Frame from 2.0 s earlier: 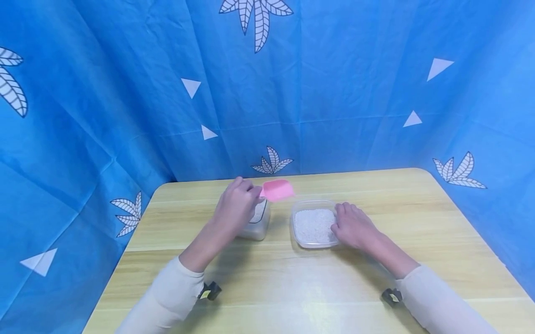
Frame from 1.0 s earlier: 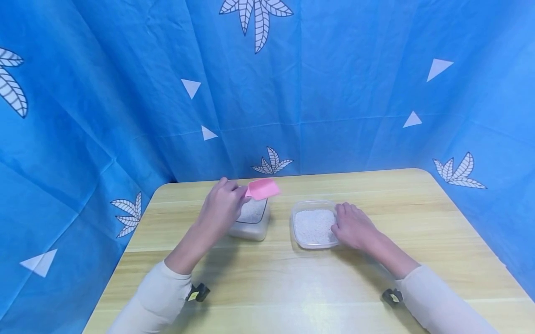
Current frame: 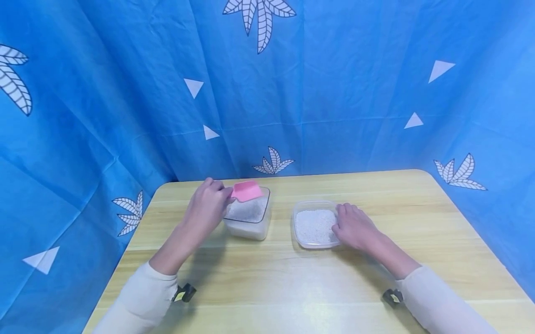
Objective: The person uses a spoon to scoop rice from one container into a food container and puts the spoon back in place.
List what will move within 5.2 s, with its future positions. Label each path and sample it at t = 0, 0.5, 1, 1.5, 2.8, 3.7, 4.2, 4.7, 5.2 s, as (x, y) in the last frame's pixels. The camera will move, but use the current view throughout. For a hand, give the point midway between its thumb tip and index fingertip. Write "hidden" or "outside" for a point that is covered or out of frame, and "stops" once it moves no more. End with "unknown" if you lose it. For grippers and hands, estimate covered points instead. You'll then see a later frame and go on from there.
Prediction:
pink plastic scoop: (246, 191) (239, 194) (239, 195) (241, 197) (241, 205) (240, 207) (242, 209) (245, 210) (249, 212)
left hand: (230, 196) (223, 197) (221, 196) (225, 201) (233, 205) (231, 202) (231, 205) (232, 205) (245, 211)

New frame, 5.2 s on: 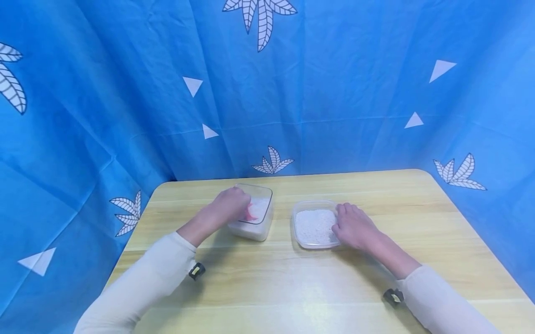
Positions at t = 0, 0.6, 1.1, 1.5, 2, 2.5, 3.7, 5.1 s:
pink plastic scoop: (249, 212) (251, 215) (251, 211) (252, 209) (251, 207) (250, 203) (251, 194) (280, 197)
left hand: (244, 211) (244, 209) (238, 208) (233, 212) (236, 211) (235, 209) (235, 201) (264, 205)

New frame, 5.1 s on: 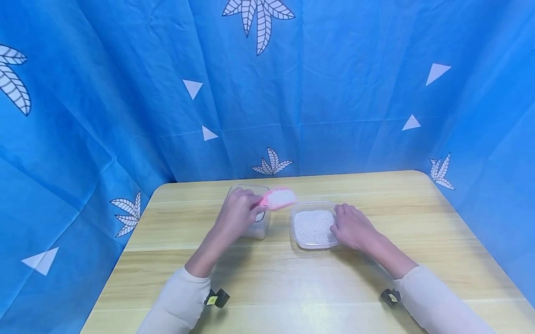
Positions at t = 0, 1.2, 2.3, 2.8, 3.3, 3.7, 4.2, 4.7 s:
pink plastic scoop: (278, 199) (295, 207) (299, 211) (298, 211) (297, 212) (297, 212) (293, 205) (281, 198)
left hand: (262, 206) (280, 210) (284, 212) (278, 211) (275, 210) (280, 208) (272, 206) (263, 199)

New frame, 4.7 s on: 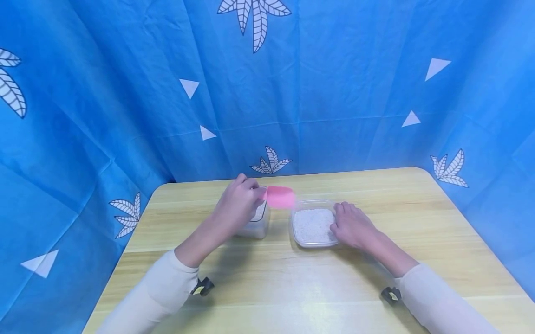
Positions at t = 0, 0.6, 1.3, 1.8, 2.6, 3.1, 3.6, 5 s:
pink plastic scoop: (279, 197) (264, 192) (247, 194) (242, 200) (241, 206) (246, 208) (250, 209) (253, 211)
left hand: (261, 198) (245, 195) (230, 198) (225, 205) (224, 205) (231, 203) (237, 204) (246, 207)

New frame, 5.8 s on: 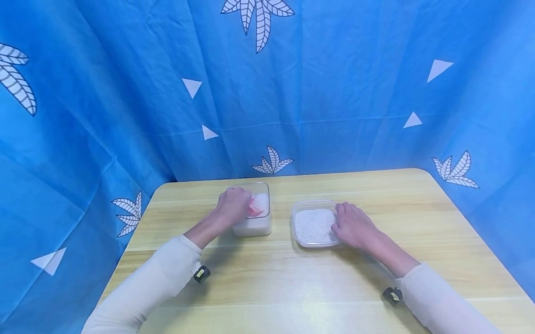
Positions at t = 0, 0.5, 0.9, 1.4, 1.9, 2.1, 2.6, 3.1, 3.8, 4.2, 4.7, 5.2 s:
pink plastic scoop: (255, 208) (256, 204) (256, 202) (255, 202) (254, 201) (253, 200) (252, 195) (262, 194) (276, 197) (287, 199) (299, 203) (305, 208)
left hand: (244, 205) (240, 205) (239, 209) (238, 207) (239, 204) (238, 204) (236, 201) (245, 200) (259, 202) (270, 203) (281, 206) (288, 209)

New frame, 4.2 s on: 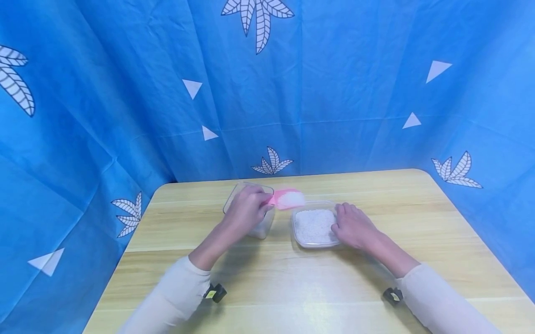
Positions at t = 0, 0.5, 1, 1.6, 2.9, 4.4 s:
pink plastic scoop: (287, 199) (299, 203) (305, 208) (309, 210) (313, 207) (300, 199)
left hand: (270, 203) (281, 206) (288, 209) (291, 209) (295, 202) (281, 199)

